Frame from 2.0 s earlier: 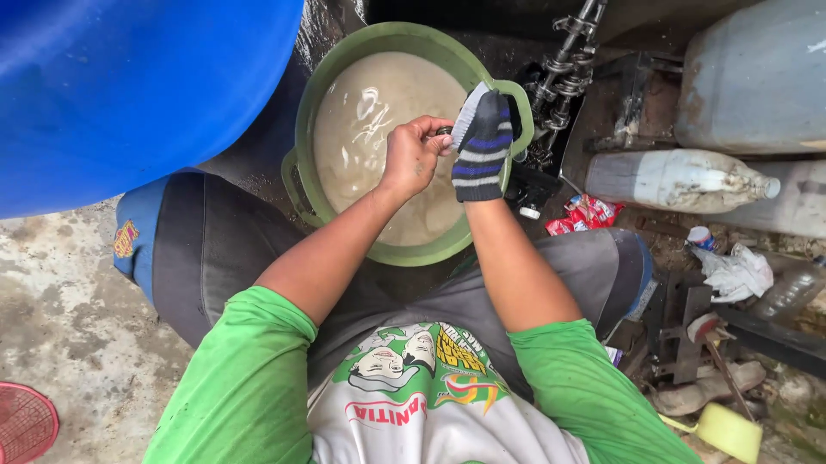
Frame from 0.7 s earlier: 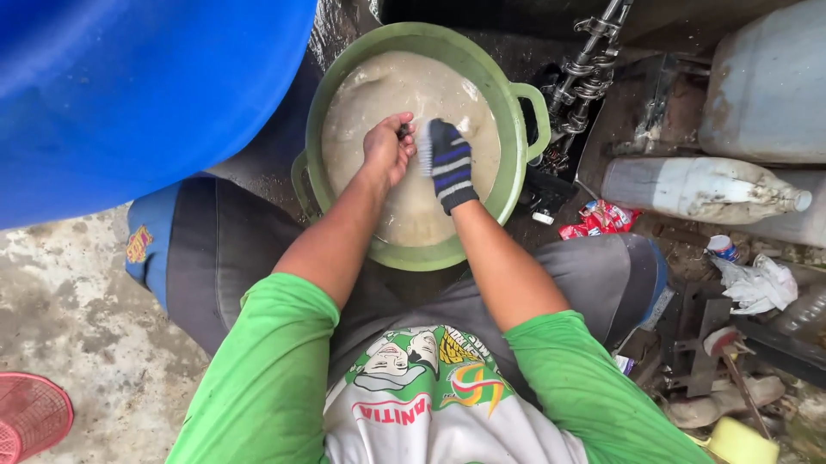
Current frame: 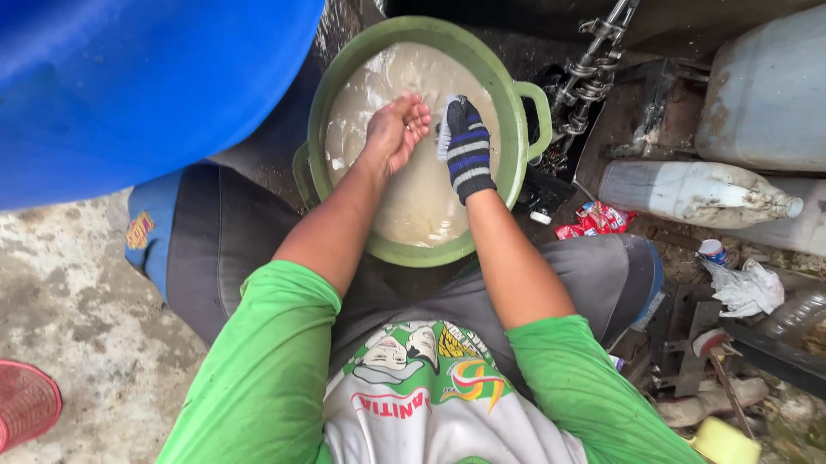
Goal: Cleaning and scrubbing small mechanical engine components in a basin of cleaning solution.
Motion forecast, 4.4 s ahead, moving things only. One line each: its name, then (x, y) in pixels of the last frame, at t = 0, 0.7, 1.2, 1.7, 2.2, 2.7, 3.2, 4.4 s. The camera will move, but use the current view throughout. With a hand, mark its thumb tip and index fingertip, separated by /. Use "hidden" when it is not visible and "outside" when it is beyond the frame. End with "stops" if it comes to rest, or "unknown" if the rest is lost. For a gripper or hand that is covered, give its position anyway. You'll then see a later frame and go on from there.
scrub brush with white bristles: (445, 129) (464, 113) hidden hidden hidden (450, 120) (449, 101) (430, 127)
left hand: (409, 94)/(420, 101) (414, 72)/(439, 81) (453, 105)/(468, 106) (448, 99)/(467, 95) (423, 106)/(437, 105) (429, 105)/(433, 107) (430, 103)/(437, 101) (426, 98)/(426, 93)
right hand: (453, 113)/(450, 109) (468, 95)/(473, 74) (476, 67)/(489, 47) (453, 64)/(461, 50) (475, 120)/(490, 118) (459, 100)/(467, 80) (439, 108)/(448, 92) (441, 117)/(454, 102)

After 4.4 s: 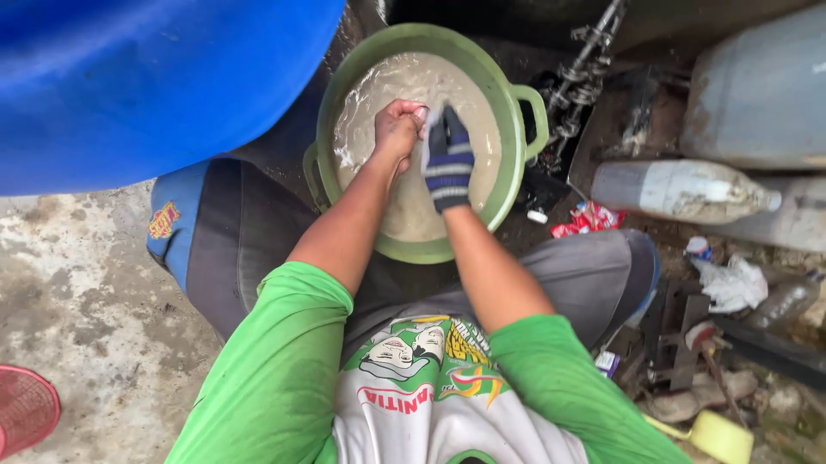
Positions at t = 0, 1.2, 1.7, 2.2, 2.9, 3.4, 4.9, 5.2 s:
scrub brush with white bristles: (430, 139) (451, 164) (450, 167) (453, 170) (549, 173) (461, 204) (456, 206) (454, 205)
small dark metal ring: hidden (441, 113) (455, 119) (462, 127) hidden hidden hidden hidden
left hand: (425, 110)/(426, 106) (436, 113)/(440, 102) (450, 124)/(449, 117) (455, 130)/(457, 111) (420, 178)/(402, 165) (382, 182)/(377, 180) (395, 212)/(393, 212) (397, 222)/(396, 222)
right hand: (441, 129)/(453, 114) (470, 129)/(467, 122) (454, 135)/(462, 118) (455, 128)/(464, 123) (529, 162)/(536, 163) (452, 209)/(473, 187) (442, 206)/(462, 187) (443, 204)/(463, 185)

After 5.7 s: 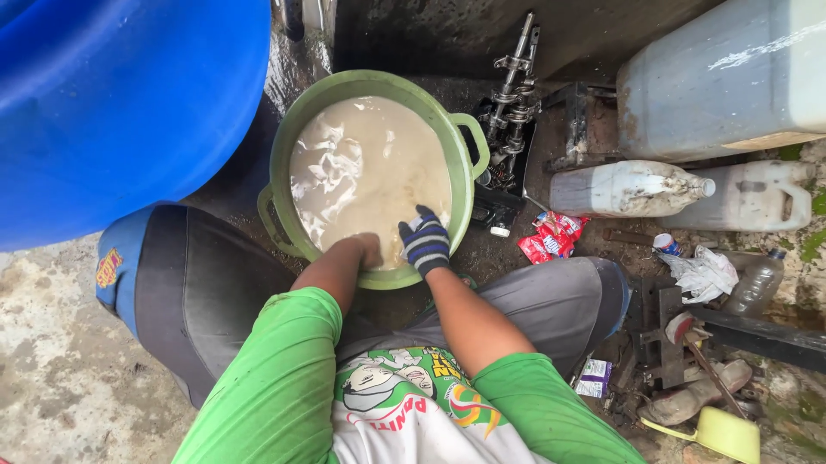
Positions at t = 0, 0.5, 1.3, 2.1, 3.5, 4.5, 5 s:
scrub brush with white bristles: (414, 223) (406, 217) hidden hidden hidden (395, 213) (387, 204)
handful of small dark metal parts: hidden (367, 187) (371, 152) (371, 159) (368, 170) (358, 180) (357, 173)
left hand: (379, 256)/(375, 256) (366, 169)/(382, 176) (356, 133)/(380, 118) (363, 140)/(380, 137) (361, 142)/(373, 150) (353, 146)/(353, 173) (347, 146)/(362, 157)
right hand: (400, 223)/(420, 205) (419, 195)/(408, 194) (394, 204)/(409, 184) (381, 168)/(379, 163) (402, 155)/(407, 152) (365, 181)/(368, 174) (378, 164)/(378, 162)

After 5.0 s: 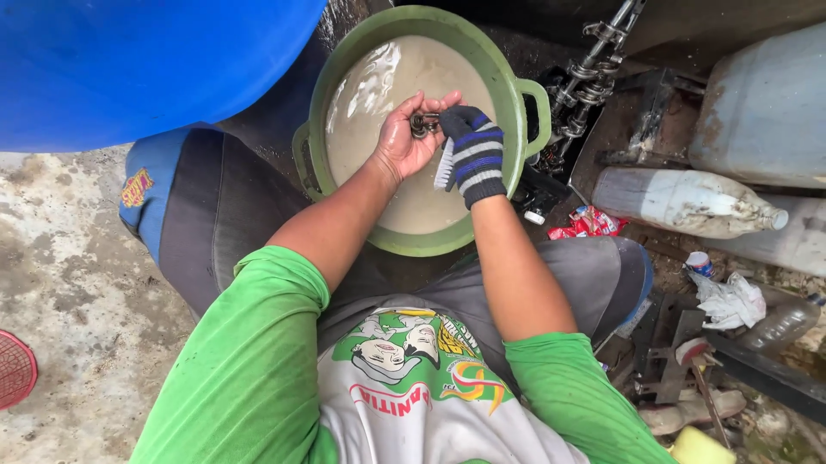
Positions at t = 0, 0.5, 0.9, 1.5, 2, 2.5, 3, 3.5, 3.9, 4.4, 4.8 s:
scrub brush with white bristles: (447, 164) (464, 145) (476, 131) (518, 124) (496, 129) (509, 121) (520, 121) (522, 118) (504, 99) (505, 138) (507, 137)
handful of small dark metal parts: (422, 124) (425, 108) (449, 117) hidden hidden hidden hidden hidden hidden hidden hidden
small dark metal ring: hidden hidden (449, 91) (494, 123) (497, 119) (499, 115) (495, 117) (495, 141) (493, 139) (490, 135) (495, 118)
left hand: (418, 92)/(433, 107) (426, 87)/(444, 81) (454, 90)/(470, 82) (489, 111)/(494, 123) (489, 122)/(472, 137) (499, 122)/(484, 137) (501, 128)/(485, 134) (494, 141)/(480, 144) (497, 130)/(485, 132) (498, 150)/(493, 146) (496, 123)/(485, 124)
right hand: (448, 118)/(446, 115) (443, 158)/(465, 139) (499, 102)/(483, 102) (545, 95)/(538, 65) (501, 106)/(511, 88) (525, 88)/(527, 73) (541, 97)/(531, 69) (524, 101)/(528, 79) (508, 111)/(516, 89) (494, 131)/(510, 85) (503, 112)/(512, 83)

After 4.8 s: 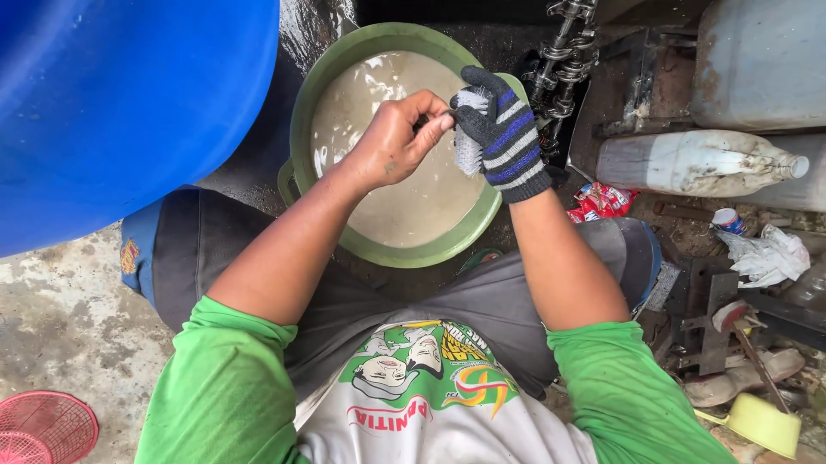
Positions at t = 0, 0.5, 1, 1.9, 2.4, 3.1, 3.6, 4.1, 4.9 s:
scrub brush with white bristles: (470, 129) (447, 120) (464, 124) (447, 127) (450, 111) (432, 137) (423, 151) hidden hidden
small dark metal ring: (450, 113) (438, 99) (439, 107) (433, 103) (436, 119) (425, 116) hidden hidden hidden
left hand: (448, 120)/(440, 122) (436, 105)/(434, 104) (434, 110)/(435, 115) (438, 105)/(437, 108) (443, 129)/(434, 121) (420, 112)/(423, 120) (422, 132)/(414, 124) (373, 58)/(376, 56) (367, 39)/(375, 41)
right hand: (459, 105)/(464, 73) (463, 107)/(463, 86) (467, 90)/(468, 74) (439, 108)/(451, 91) (480, 91)/(463, 90) (415, 135)/(413, 132) (419, 116)/(406, 113) (427, 170)/(429, 163) (433, 162)/(435, 165)

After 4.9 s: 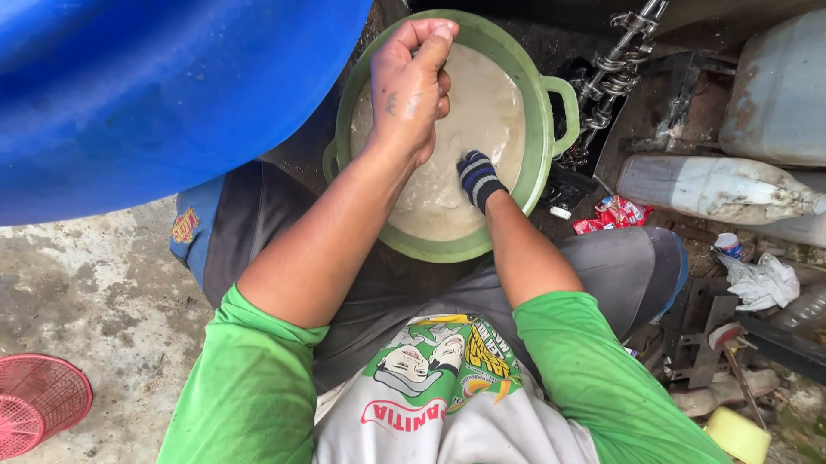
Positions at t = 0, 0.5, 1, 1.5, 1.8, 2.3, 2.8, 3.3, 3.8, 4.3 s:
handful of small dark metal parts: hidden hidden hidden (449, 91) (461, 92) (488, 116) (465, 115) (420, 78) (450, 82) (448, 92)
left hand: (447, 27)/(453, 31) (453, 23)/(461, 29) (453, 21)/(454, 27) (452, 66)/(459, 44) (467, 53)/(489, 44) (488, 72)/(523, 86) (463, 83)/(476, 86) (424, 52)/(438, 56) (452, 53)/(463, 56) (452, 59)/(463, 64)
right hand: (457, 158)/(457, 161) (508, 96)/(467, 101) (503, 98)/(502, 74) (551, 118)/(550, 113) (605, 124)/(597, 122) (512, 122)/(508, 96) (481, 139)/(485, 137) (449, 174)/(449, 179) (445, 167)/(448, 164) (445, 165)/(446, 169)

